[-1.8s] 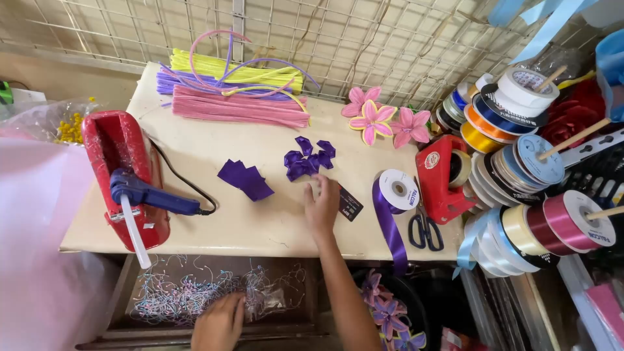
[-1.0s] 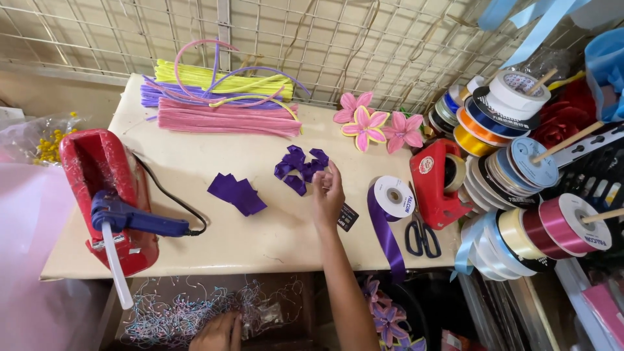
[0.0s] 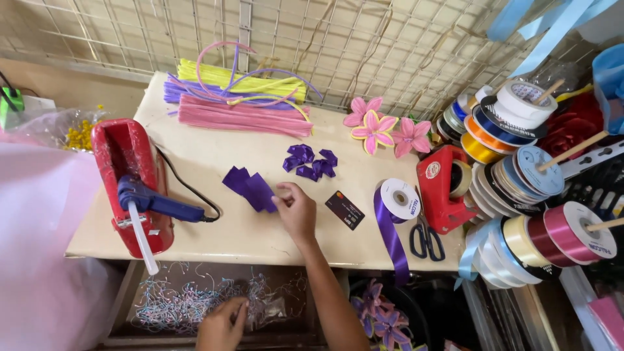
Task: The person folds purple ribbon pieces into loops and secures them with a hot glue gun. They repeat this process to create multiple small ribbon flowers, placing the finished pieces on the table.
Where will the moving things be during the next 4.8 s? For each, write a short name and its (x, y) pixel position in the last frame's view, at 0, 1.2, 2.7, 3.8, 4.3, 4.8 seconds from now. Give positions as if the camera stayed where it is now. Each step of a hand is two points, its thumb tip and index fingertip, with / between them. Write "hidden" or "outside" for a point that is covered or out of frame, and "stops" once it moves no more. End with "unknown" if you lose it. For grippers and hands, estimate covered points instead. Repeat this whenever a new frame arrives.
purple ribbon piece: (260, 193) (283, 264) (304, 250) (308, 253) (305, 268) (298, 267)
left hand: (245, 307)/(247, 298) (274, 242)/(270, 213) (304, 243)/(310, 241) (311, 241)/(316, 244) (315, 238)/(319, 241) (309, 241)/(315, 242)
right hand: (273, 199)/(277, 188) (285, 242)/(281, 237) (313, 234)/(313, 230) (323, 233)/(327, 231) (326, 249)/(329, 239) (329, 260)/(318, 239)

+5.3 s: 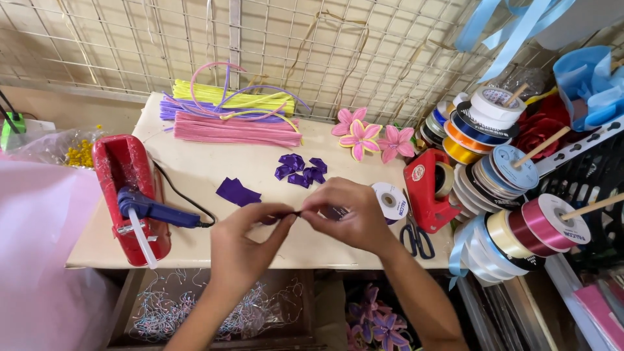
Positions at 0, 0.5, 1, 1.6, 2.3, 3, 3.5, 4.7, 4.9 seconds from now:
blue hot glue gun: (153, 210) (153, 210) (153, 210) (153, 210) (185, 185) (192, 213) stops
purple ribbon piece: (295, 214) (290, 199) (311, 214) (256, 236) (107, 223) (109, 211) (109, 215) (105, 202) (103, 203)
left hand: (291, 218)/(290, 211) (291, 225)/(289, 225) (283, 226)/(281, 221) (257, 256)/(259, 256) (121, 247)/(120, 239) (119, 225)/(119, 228) (116, 227)/(118, 229) (126, 228)/(121, 229) (127, 230)/(121, 231)
right hand: (302, 212)/(304, 212) (300, 219)/(301, 218) (289, 226)/(291, 226) (252, 226)/(247, 224) (183, 207)/(182, 195) (198, 231)/(205, 220) stops

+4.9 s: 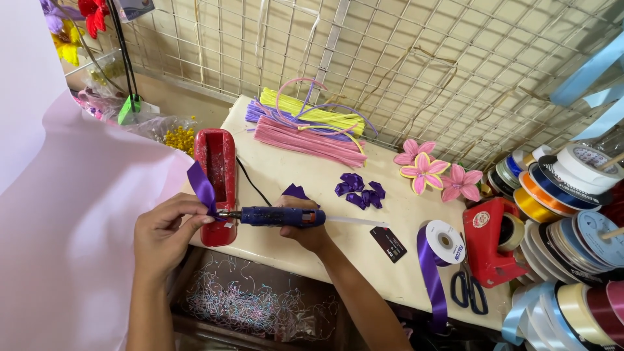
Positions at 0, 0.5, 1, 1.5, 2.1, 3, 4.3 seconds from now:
blue hot glue gun: (277, 216) (276, 220) (276, 226) (250, 185) (225, 195) (236, 197) (236, 197)
purple ribbon piece: (202, 187) (199, 194) (199, 197) (196, 220) (264, 239) (362, 249) (335, 238)
left hand: (214, 214)/(209, 214) (211, 217)/(209, 216) (208, 217)/(206, 216) (190, 216)/(191, 217) (239, 263)/(235, 250) (329, 262)/(327, 265) (319, 247)/(319, 250)
right hand: (275, 232)/(275, 225) (273, 238)/(275, 227) (272, 246)/(271, 230) (249, 198)/(267, 193) (231, 197)/(233, 193) (336, 261)/(337, 256) (332, 244)/(324, 234)

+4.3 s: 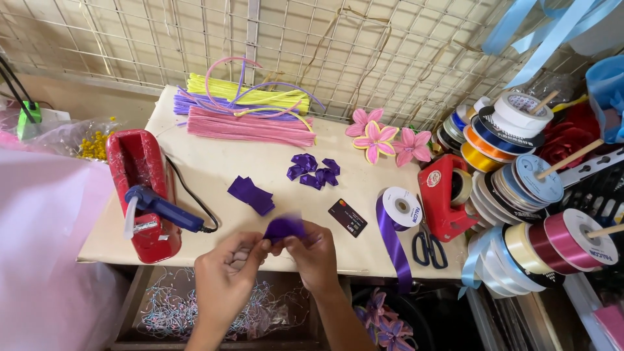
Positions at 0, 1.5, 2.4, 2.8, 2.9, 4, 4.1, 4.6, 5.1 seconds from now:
left hand: (267, 243)/(269, 246) (276, 233)/(259, 249) (280, 222)/(283, 221) (290, 220)/(291, 205) (294, 222)/(292, 205) (301, 231)/(300, 225) (301, 231)/(300, 225) (299, 230)/(301, 229) (301, 234)/(299, 232)
right hand: (282, 236)/(273, 227) (295, 222)/(298, 225) (303, 215)/(303, 209) (304, 225)/(300, 224) (305, 226)/(301, 225) (303, 227)/(303, 220) (301, 226)/(302, 218) (303, 221)/(302, 219) (303, 221)/(303, 223)

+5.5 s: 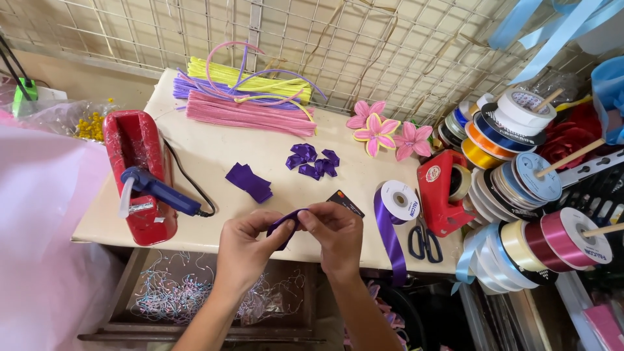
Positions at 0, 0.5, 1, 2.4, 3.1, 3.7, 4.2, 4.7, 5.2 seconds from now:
blue hot glue gun: (158, 190) (158, 190) (158, 190) (158, 190) (158, 190) (148, 178) (202, 197) (190, 207) (188, 211)
purple ribbon piece: (287, 223) (287, 241) (288, 234) (309, 234) (287, 245) (152, 249) (123, 218) stops
left hand: (292, 223)/(293, 227) (297, 233)/(300, 234) (300, 233)/(302, 227) (287, 235)/(287, 243) (280, 243)/(284, 238) (139, 254)/(134, 243) (108, 221)/(107, 219) stops
right hand: (302, 214)/(307, 211) (302, 234)/(302, 228) (307, 226)/(309, 226) (295, 239)/(295, 234) (285, 229)/(284, 236) (155, 187)/(162, 179) (204, 220)/(203, 184) (195, 223)/(206, 208) (194, 227)/(201, 211)

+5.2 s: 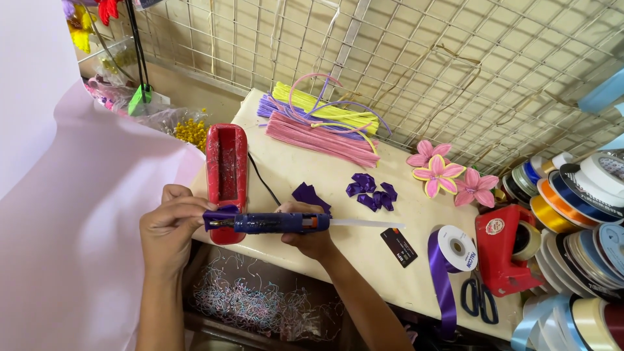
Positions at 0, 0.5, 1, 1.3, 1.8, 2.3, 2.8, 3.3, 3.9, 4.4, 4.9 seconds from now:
blue hot glue gun: (276, 223) (276, 226) (277, 223) (276, 223) (276, 235) (246, 171) (235, 190) (254, 202) stops
purple ribbon piece: (220, 214) (219, 209) (222, 210) (222, 210) (217, 212) (199, 198) (251, 254) (334, 273) (361, 273) (357, 262) (357, 253)
left hand: (208, 216)/(209, 215) (208, 209)/(207, 208) (212, 214)/(210, 212) (210, 213)/(210, 212) (207, 212)/(205, 211) (178, 211)/(170, 202) (226, 261)/(225, 254) (316, 267)/(317, 263) (339, 269)/(339, 268) (336, 257)/(337, 259) (335, 249)/(336, 253)
right hand: (275, 238)/(279, 224) (279, 245)/(277, 225) (277, 240)/(278, 227) (275, 239)/(279, 229) (278, 255)/(274, 235) (244, 183)/(255, 166) (234, 201)/(243, 193) (348, 269)/(348, 267) (349, 263)/(349, 262) (386, 241)/(380, 251) (351, 246)/(347, 244)

